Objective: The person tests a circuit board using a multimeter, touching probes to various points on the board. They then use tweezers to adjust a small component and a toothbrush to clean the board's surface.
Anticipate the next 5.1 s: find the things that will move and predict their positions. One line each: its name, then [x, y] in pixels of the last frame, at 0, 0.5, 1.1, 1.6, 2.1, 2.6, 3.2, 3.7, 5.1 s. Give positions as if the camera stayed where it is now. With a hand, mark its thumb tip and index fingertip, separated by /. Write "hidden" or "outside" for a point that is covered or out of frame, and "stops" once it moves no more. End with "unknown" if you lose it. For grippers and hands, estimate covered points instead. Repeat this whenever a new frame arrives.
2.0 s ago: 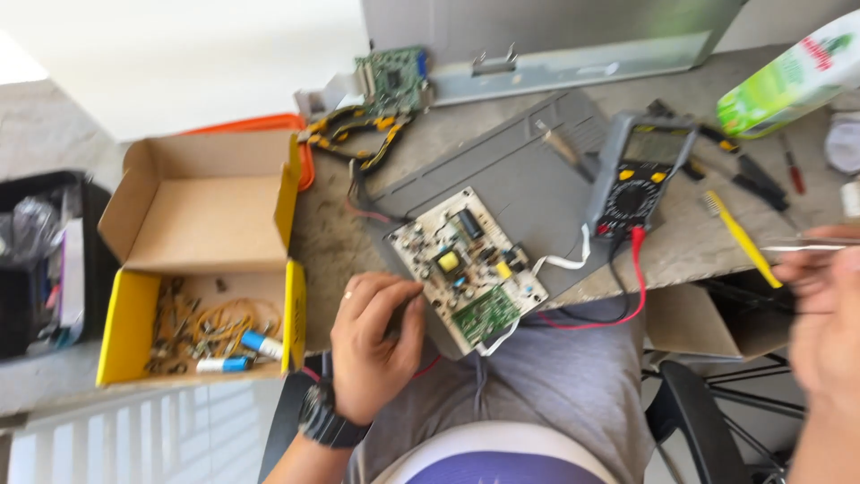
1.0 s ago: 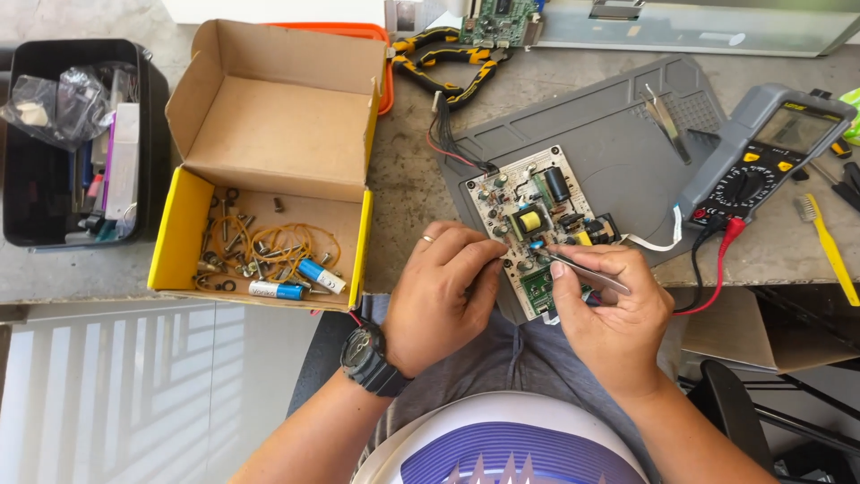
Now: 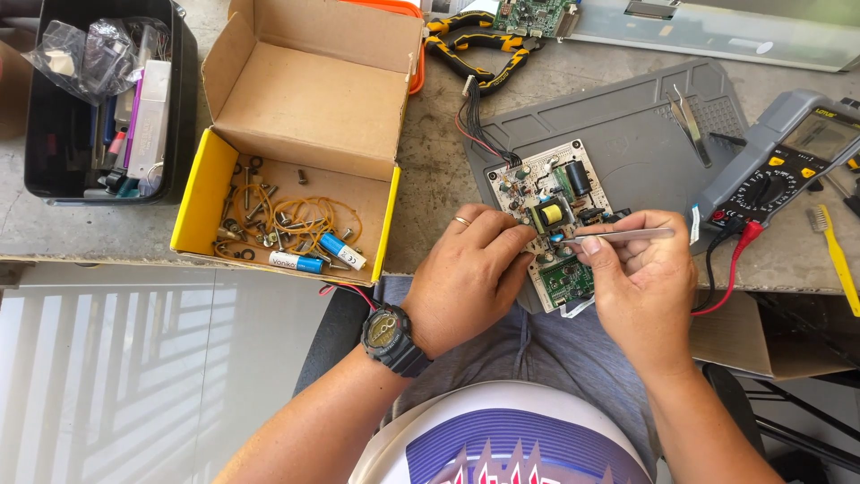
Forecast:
straight metal tweezers: [618, 237] [625, 234] [613, 246] [612, 245] [620, 241] [630, 309] [615, 312] [637, 307] [634, 302]
left hand: [527, 251]/[534, 234] [526, 248]/[532, 231] [528, 247]/[536, 230] [527, 246]/[536, 231] [524, 244]/[538, 228] [569, 313]/[569, 295] [549, 303]/[551, 305] [529, 282]/[529, 281] [487, 248]/[483, 238]
right hand: [595, 235]/[619, 223] [601, 235]/[628, 221] [592, 241]/[620, 234] [592, 241]/[615, 237] [598, 238]/[624, 231] [592, 314]/[628, 300] [591, 319]/[614, 303] [611, 313]/[630, 300] [603, 307]/[622, 294]

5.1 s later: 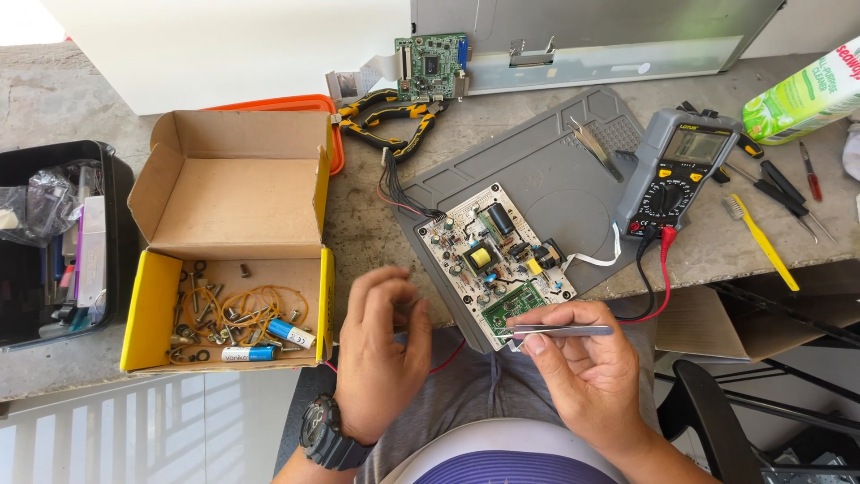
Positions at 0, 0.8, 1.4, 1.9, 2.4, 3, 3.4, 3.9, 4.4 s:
straight metal tweezers: [558, 331] [580, 315] [747, 237] [713, 244] stops
yellow toothbrush: [763, 242] [763, 242] [763, 242] [752, 225] [830, 226] [528, 302] [520, 311] [537, 314] [544, 283]
left hand: [419, 304]/[413, 296] [426, 302]/[421, 283] [427, 292]/[426, 285] [421, 292]/[418, 284] [437, 298]/[433, 284] [508, 358]/[449, 269] [512, 351]/[455, 255] [512, 349]/[467, 271] [514, 346]/[463, 264]
right hand: [533, 340]/[547, 324] [558, 323]/[571, 308] [739, 229]/[749, 238] [754, 226]/[758, 219] [827, 236]/[833, 230] [546, 323]/[534, 305] [534, 333]/[524, 316] [557, 319]/[531, 313] [551, 289]/[536, 287]

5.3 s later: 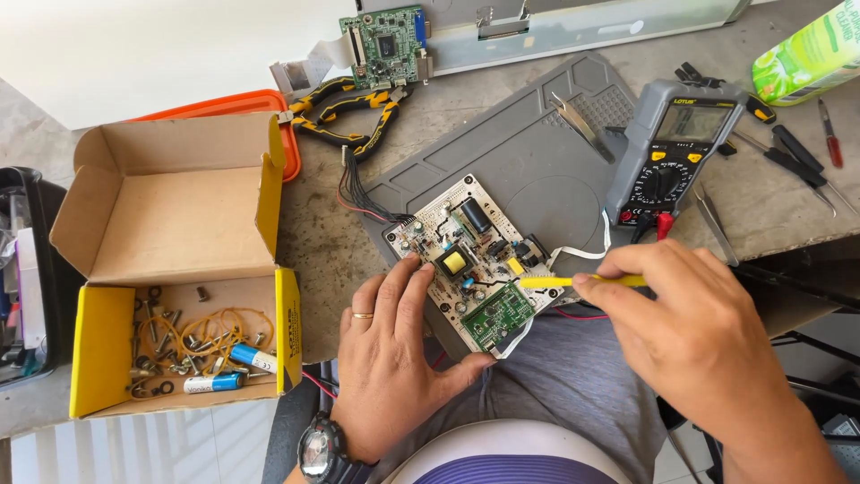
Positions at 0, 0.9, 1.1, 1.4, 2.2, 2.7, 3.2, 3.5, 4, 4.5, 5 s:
yellow toothbrush: [585, 281] [587, 335] [592, 321] [593, 306] [553, 89] [541, 127] [582, 110] stops
beige and green power circuit board: [470, 266] [470, 266] [471, 269] [487, 260] [456, 198] [475, 231] stops
left hand: [494, 356]/[427, 269] [490, 357]/[460, 279] [495, 359]/[460, 280] [485, 344]/[436, 236] [356, 183]/[425, 199] [407, 220]/[453, 207] [405, 227]/[436, 210] [404, 225]/[439, 207] [406, 225]/[439, 212] [403, 222]/[442, 213] [402, 224]/[440, 205]
right hand: [606, 286]/[579, 283] [560, 328]/[555, 297] [564, 317]/[547, 284] [555, 292]/[548, 261] [510, 103]/[498, 96] [506, 147]/[498, 133] [532, 141]/[521, 128] [531, 141]/[521, 129] [531, 144]/[521, 132] stops

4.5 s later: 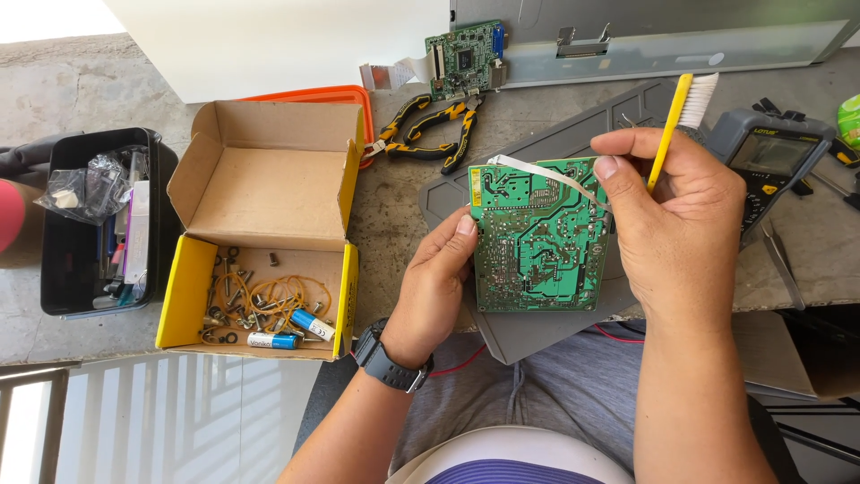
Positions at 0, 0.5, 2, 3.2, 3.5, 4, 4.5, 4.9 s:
yellow toothbrush: [668, 134] [664, 133] [661, 131] [649, 298] [656, 282] [653, 284] [650, 284] [643, 280]
beige and green power circuit board: [537, 237] [535, 237] [536, 238] [524, 216] stops
left hand: [472, 219]/[510, 216] [470, 221]/[507, 208] [469, 215]/[508, 211] [451, 206]/[484, 196] stops
right hand: [606, 159]/[598, 146] [604, 161]/[596, 145] [598, 157]/[593, 145] [592, 295]/[602, 252] [592, 291]/[602, 249] [592, 295]/[599, 251] [599, 296]/[599, 252] [589, 291]/[602, 247]

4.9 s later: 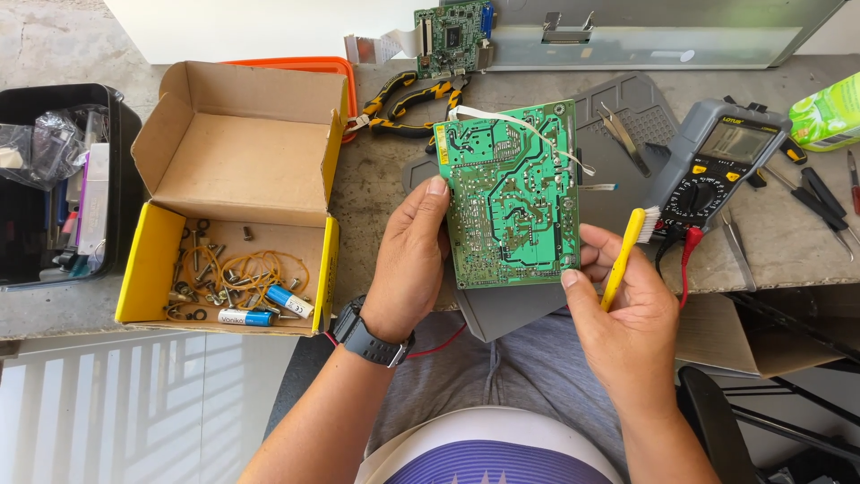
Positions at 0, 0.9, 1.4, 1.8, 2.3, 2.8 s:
yellow toothbrush: [621, 262] [556, 308] [499, 384] [483, 407] [506, 398] [582, 278]
beige and green power circuit board: [509, 196] [431, 223] [372, 273] [369, 280] [377, 276] [449, 209]
left hand: [441, 184]/[476, 173] [395, 193]/[413, 167] [367, 227]/[389, 204] [368, 230]/[389, 208] [369, 211]/[393, 204] [373, 201]/[411, 168]
right hand: [570, 273]/[583, 230] [490, 324]/[523, 284] [434, 374]/[459, 348] [429, 370]/[445, 347] [458, 362]/[466, 339] [545, 282]/[526, 277]

